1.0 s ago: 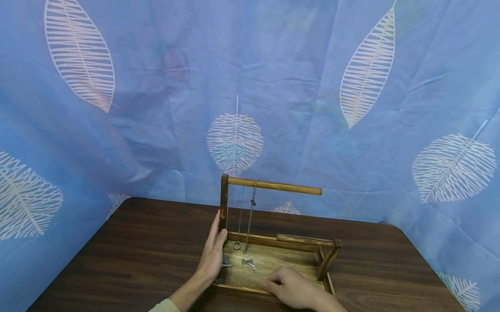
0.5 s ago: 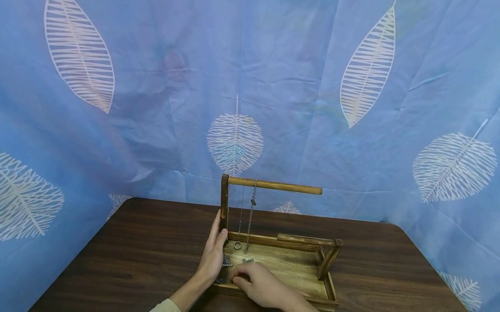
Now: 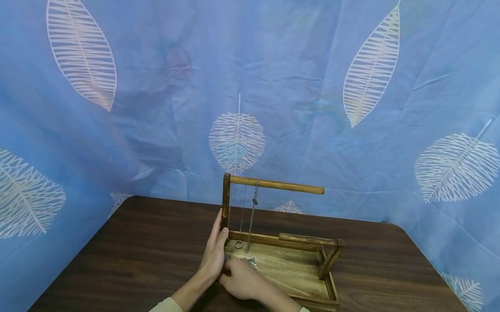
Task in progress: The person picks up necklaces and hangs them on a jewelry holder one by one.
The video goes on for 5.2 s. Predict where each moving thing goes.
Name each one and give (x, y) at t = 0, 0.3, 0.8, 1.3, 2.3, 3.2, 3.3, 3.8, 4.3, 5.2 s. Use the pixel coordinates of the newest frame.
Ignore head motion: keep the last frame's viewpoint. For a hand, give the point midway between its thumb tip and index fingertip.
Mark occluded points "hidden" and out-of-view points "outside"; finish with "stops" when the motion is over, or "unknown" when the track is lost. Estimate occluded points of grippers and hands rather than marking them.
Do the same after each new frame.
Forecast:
thin silver chain necklace: hidden hidden hidden hidden (239, 226) (246, 218) (244, 219) (249, 229) (264, 227) (307, 213)
right hand: (222, 281) (222, 281) (223, 279) (226, 272) (246, 207) (250, 190) (250, 190) (252, 190) (268, 186) (321, 183)

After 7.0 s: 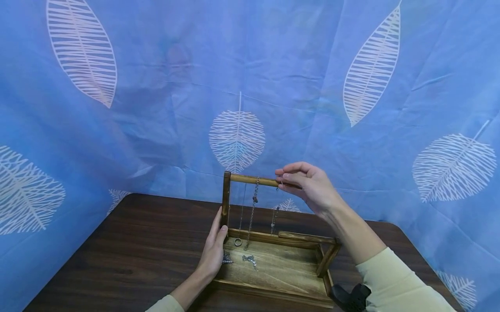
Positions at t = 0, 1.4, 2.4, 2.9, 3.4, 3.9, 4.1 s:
right hand: (288, 173) (278, 195) (227, 256) (228, 268) (228, 265) (230, 262) (229, 256)

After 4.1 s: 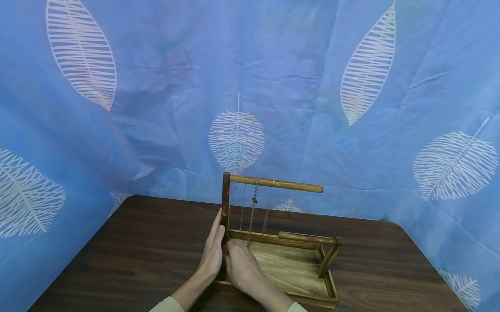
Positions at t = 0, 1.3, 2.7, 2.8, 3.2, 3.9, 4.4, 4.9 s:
silver beaded necklace with white charm: hidden (231, 249) (235, 213) (235, 211) (245, 210) (275, 210) (307, 209) (325, 210)
right hand: (230, 257) (234, 225) (239, 182) (239, 179) (245, 175) (279, 173) (311, 174) (331, 174)

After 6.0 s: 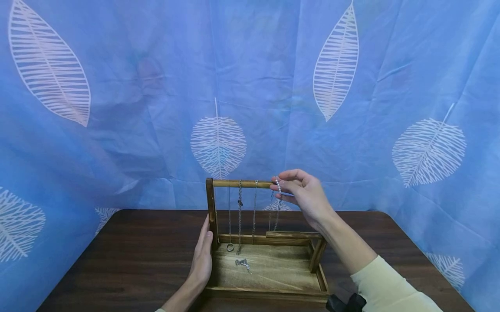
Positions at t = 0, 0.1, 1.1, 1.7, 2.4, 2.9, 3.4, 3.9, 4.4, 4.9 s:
fine silver necklace with small charms: (242, 263) (242, 263) (242, 263) (242, 263) hidden hidden hidden (231, 224) (238, 222) (246, 216)
right hand: (284, 179) (282, 184) (267, 220) (242, 268) (244, 272) (238, 264) (230, 237) (234, 200) (238, 191) (253, 182)

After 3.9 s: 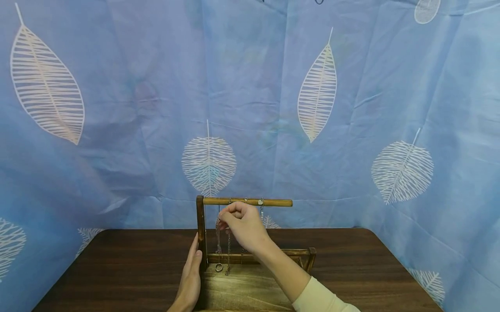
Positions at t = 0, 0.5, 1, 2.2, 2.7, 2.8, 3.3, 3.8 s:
fine silver necklace with small charms: (221, 240) (228, 237) (236, 231) (295, 224) (286, 227) (284, 227) (276, 227) (276, 231)
right hand: (225, 215) (228, 206) (243, 197) (303, 188) (296, 189) (294, 189) (288, 190) (287, 199)

